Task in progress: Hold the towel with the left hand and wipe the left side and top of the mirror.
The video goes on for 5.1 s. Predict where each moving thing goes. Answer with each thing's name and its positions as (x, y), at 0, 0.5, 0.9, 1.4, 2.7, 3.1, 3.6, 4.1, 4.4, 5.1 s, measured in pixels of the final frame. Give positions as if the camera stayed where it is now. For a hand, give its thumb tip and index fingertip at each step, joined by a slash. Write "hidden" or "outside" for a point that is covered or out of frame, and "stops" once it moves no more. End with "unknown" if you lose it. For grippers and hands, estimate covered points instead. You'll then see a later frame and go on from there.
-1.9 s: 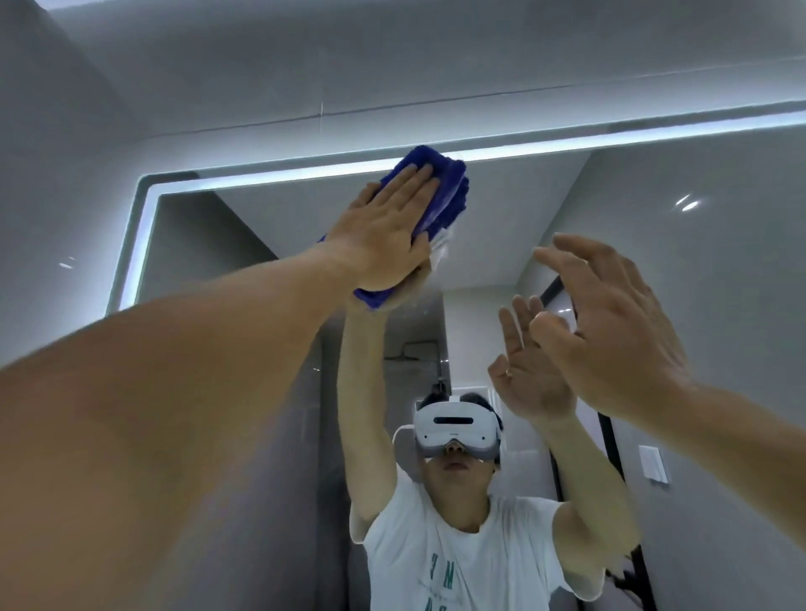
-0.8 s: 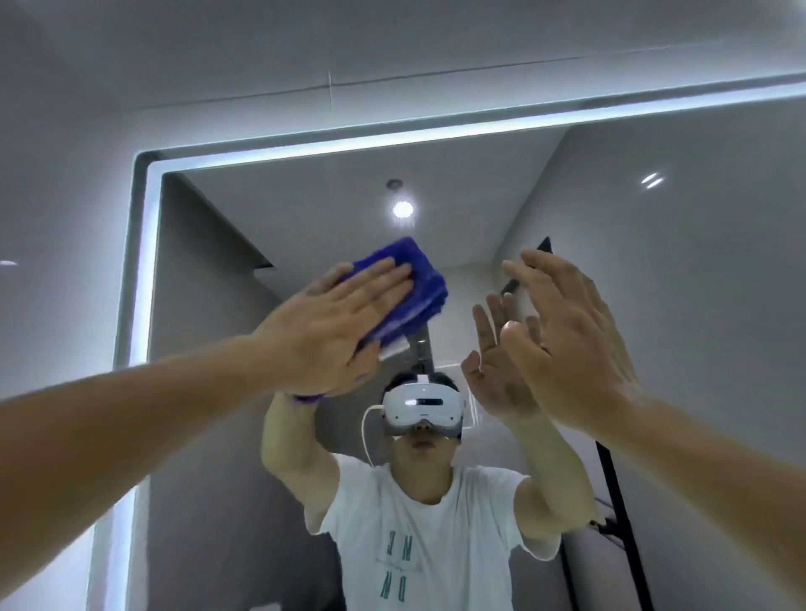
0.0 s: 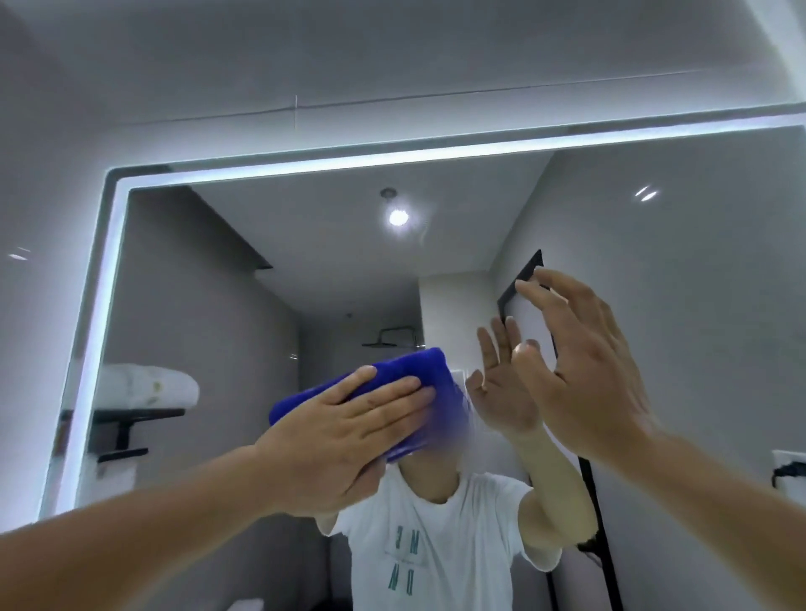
folded blue towel: (374, 407) (371, 194) (416, 343) (344, 261) (265, 449) outside outside outside outside (198, 421)
left hand: (384, 454)/(419, 406) (394, 187)/(390, 139) (422, 392)/(467, 337) (365, 273)/(376, 219) (306, 482)/(293, 414) outside outside outside outside (230, 449)/(217, 384)
right hand: (524, 346)/(516, 282) (569, 360)/(560, 300) (564, 363)/(560, 300) (479, 343)/(482, 284) (360, 548)/(383, 468) outside/(373, 555) outside/(379, 546) outside/(354, 557) outside/(363, 588) outside/(340, 526)

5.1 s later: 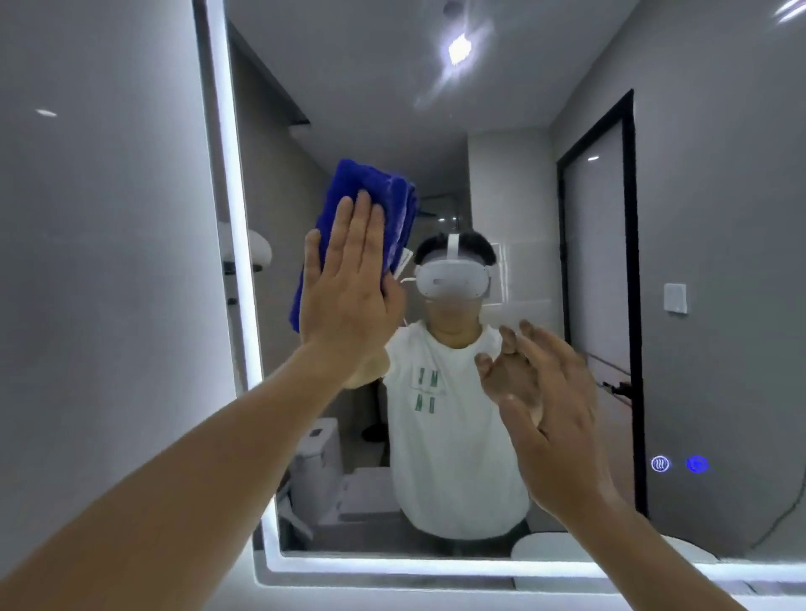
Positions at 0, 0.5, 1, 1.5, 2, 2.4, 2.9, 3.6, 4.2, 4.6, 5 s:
folded blue towel: (355, 244) (403, 428) (359, 106) outside (435, 114) outside (438, 58) (299, 119) outside (251, 103) (255, 122)
left hand: (385, 271)/(371, 208) (408, 467)/(434, 456) (365, 134)/(395, 70) outside (440, 162)/(486, 114) outside (454, 87)/(492, 22) (317, 161)/(341, 108) outside (271, 135)/(260, 55) (273, 154)/(279, 82)
right hand: (513, 396)/(513, 331) (508, 365)/(497, 299) (428, 170)/(435, 97) outside outside outside outside outside outside (388, 24)/outside (327, 59)/(338, 1)

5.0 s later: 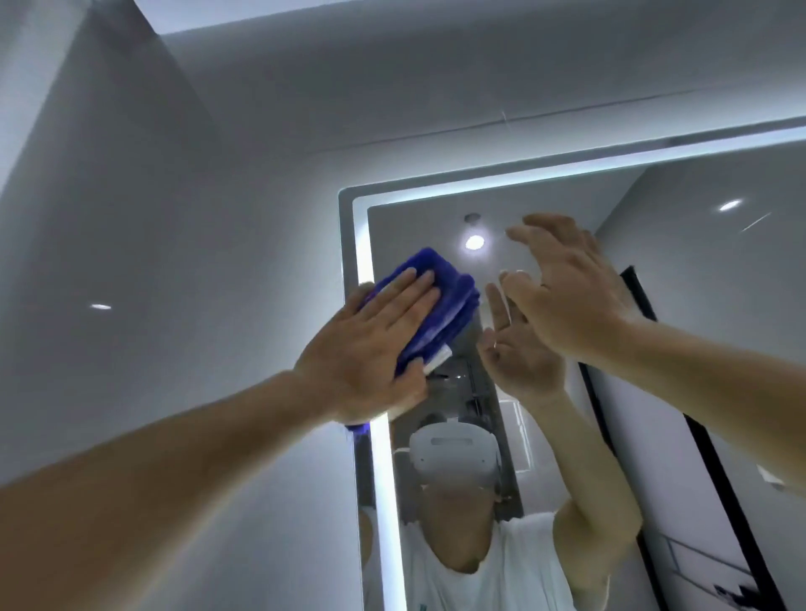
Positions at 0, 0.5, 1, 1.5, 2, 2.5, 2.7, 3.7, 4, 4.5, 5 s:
folded blue towel: (405, 325) (366, 190) (409, 364) (460, 541) (395, 287) (462, 524) outside (419, 519) outside outside outside
left hand: (424, 356)/(433, 289) (396, 198)/(372, 151) (440, 407)/(443, 334) (462, 597)/(507, 526) (418, 295)/(411, 236) (507, 592)/(510, 499) outside (455, 554)/(457, 478) outside outside outside/(551, 594)
right hand: (509, 272)/(503, 226) (520, 255)/(513, 209) (532, 307)/(517, 256) (616, 369)/(585, 312) (585, 328)/(564, 274) (625, 465)/(595, 391) (611, 592)/(580, 501) outside outside outside outside

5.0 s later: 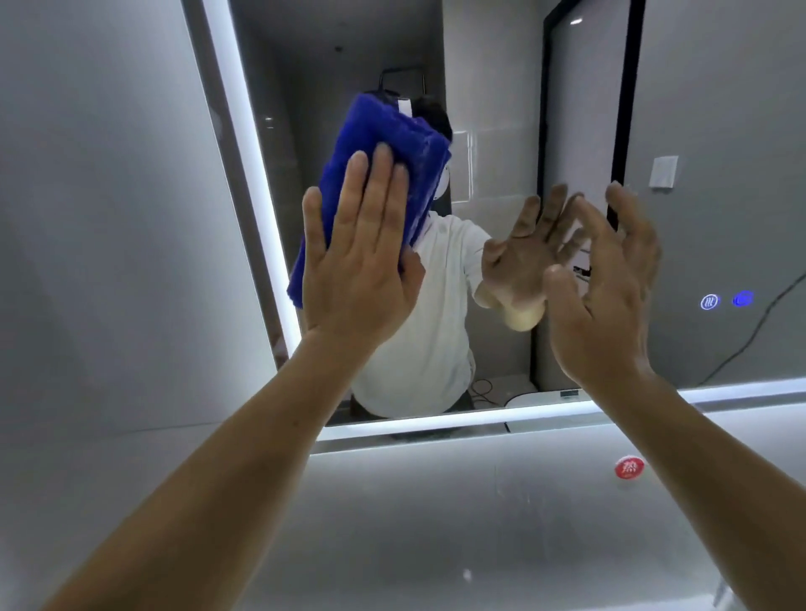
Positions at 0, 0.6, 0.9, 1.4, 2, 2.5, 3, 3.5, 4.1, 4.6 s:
folded blue towel: (370, 202) (417, 401) (396, 247) outside (403, 219) outside outside (461, 25) (464, 197) (475, 10)
left hand: (404, 228)/(390, 164) (415, 439)/(458, 401) (401, 278)/(445, 241) outside (407, 267)/(447, 212) outside outside (494, 97)/outside (456, 226)/(516, 193) (510, 58)/outside
right hand: (562, 270)/(578, 207) (585, 281)/(591, 224) (572, 197)/(579, 130) (608, 114)/(615, 40) (552, 62)/outside outside outside outside (666, 9)/outside (654, 95)/(654, 25)

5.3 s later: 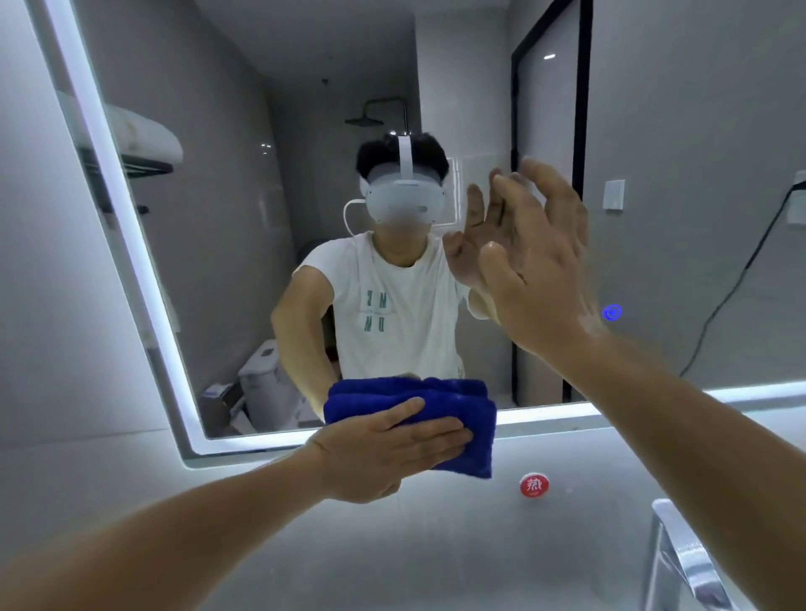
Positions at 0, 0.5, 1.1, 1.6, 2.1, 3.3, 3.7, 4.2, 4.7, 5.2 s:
folded blue towel: (412, 426) (364, 178) (391, 87) outside outside outside outside (504, 170) (500, 42) (492, 269)
left hand: (406, 455)/(456, 428) (348, 206)/(412, 177) (428, 134)/(419, 30) outside outside outside outside (508, 213)/(551, 160) (522, 91)/(546, 6) (505, 303)/(537, 257)
right hand: (496, 242)/(497, 183) (485, 119)/(491, 57) (562, 33)/outside outside outside outside outside outside (700, 57)/outside (708, 188)/(691, 132)

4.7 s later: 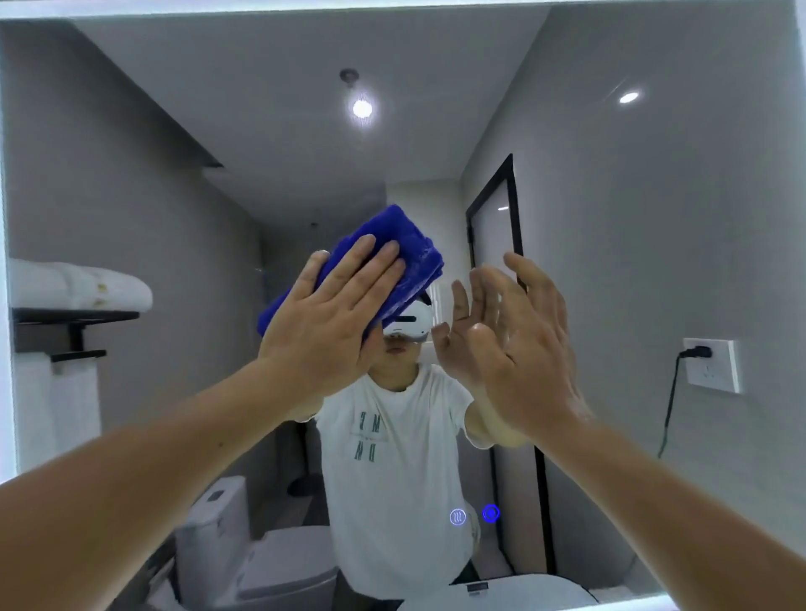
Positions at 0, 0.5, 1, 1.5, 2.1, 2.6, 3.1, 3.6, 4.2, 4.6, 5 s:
folded blue towel: (356, 281) (364, 469) (357, 587) (436, 579) (533, 567) outside (612, 603) outside outside (345, 520) (428, 385)
left hand: (381, 314)/(390, 258) (379, 504)/(407, 456) outside/(407, 584) outside/(490, 573) outside/(589, 566) outside outside outside/(563, 609) outside (375, 540)/(359, 483) (460, 390)/(426, 336)
right hand: (481, 322)/(480, 267) (511, 425)/(510, 360) (519, 507)/(517, 434) (593, 488)/(589, 418) (674, 486)/(662, 421) (652, 484)/(637, 417) (712, 484)/(697, 420) (583, 490)/(575, 424) (381, 524)/(385, 457) (512, 480)/(504, 417) (605, 384)/(588, 331)

